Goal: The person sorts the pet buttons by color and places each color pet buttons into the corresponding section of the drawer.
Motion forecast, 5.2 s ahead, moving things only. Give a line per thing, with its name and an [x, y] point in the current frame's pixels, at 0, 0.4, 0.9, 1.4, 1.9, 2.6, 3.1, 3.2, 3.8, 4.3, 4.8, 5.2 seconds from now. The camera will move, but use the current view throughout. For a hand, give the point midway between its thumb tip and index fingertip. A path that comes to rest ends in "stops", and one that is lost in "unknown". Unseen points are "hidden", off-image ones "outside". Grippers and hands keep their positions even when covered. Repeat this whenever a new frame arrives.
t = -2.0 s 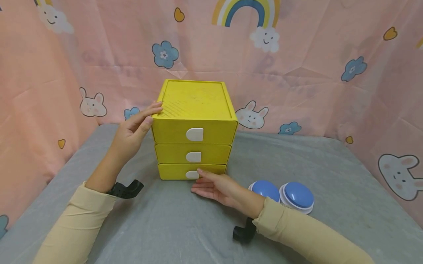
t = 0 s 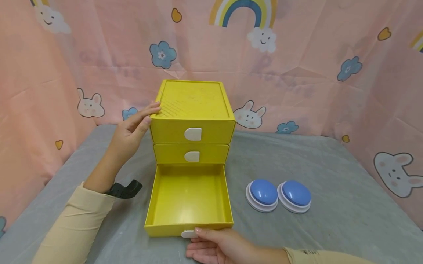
yellow plastic drawer with white handle: [190, 203] [190, 207] [191, 211] [195, 211] stops
blue pet button with white base: [262, 195] [262, 195] [262, 195] [262, 195] [262, 195] [264, 194] [264, 194] [263, 194] [257, 190] [237, 185] [206, 189] [187, 196]
right hand: [199, 234] [200, 243] [202, 250] [250, 205] [271, 176] [266, 189] [266, 190] [266, 190] [260, 186] [240, 181] [210, 186] [191, 193]

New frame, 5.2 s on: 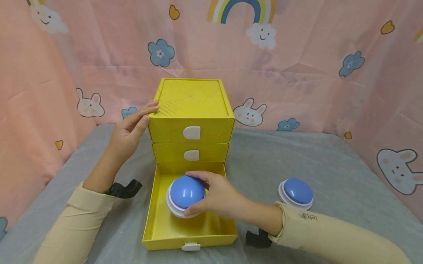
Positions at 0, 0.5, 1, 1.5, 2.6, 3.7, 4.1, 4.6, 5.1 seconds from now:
blue pet button with white base: [186, 196] [175, 200] [172, 208] [172, 213] stops
blue pet button with white base: [296, 194] [296, 194] [296, 194] [296, 194] [296, 194] [295, 194] [295, 194] [282, 190] [252, 186]
right hand: [191, 192] [180, 197] [177, 203] [176, 209] [248, 183] [304, 185] [302, 188] [290, 184] [260, 179]

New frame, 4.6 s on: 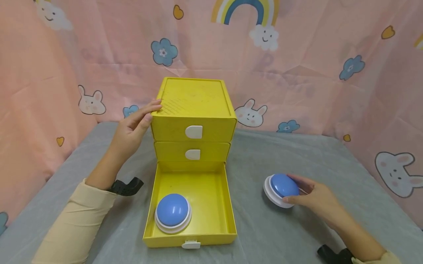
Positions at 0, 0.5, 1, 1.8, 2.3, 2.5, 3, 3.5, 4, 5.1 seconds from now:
yellow plastic drawer with white handle: [195, 209] [195, 209] [195, 209] [195, 209] [195, 209] [195, 209] [195, 209] [195, 209] [195, 211] [190, 182]
blue pet button with white base: [282, 190] [253, 185] [222, 187] [203, 186] [201, 189] stops
right hand: [289, 184] [260, 179] [230, 181] [209, 182] [207, 187] [208, 185] [214, 250] [207, 254] [202, 246] [201, 192]

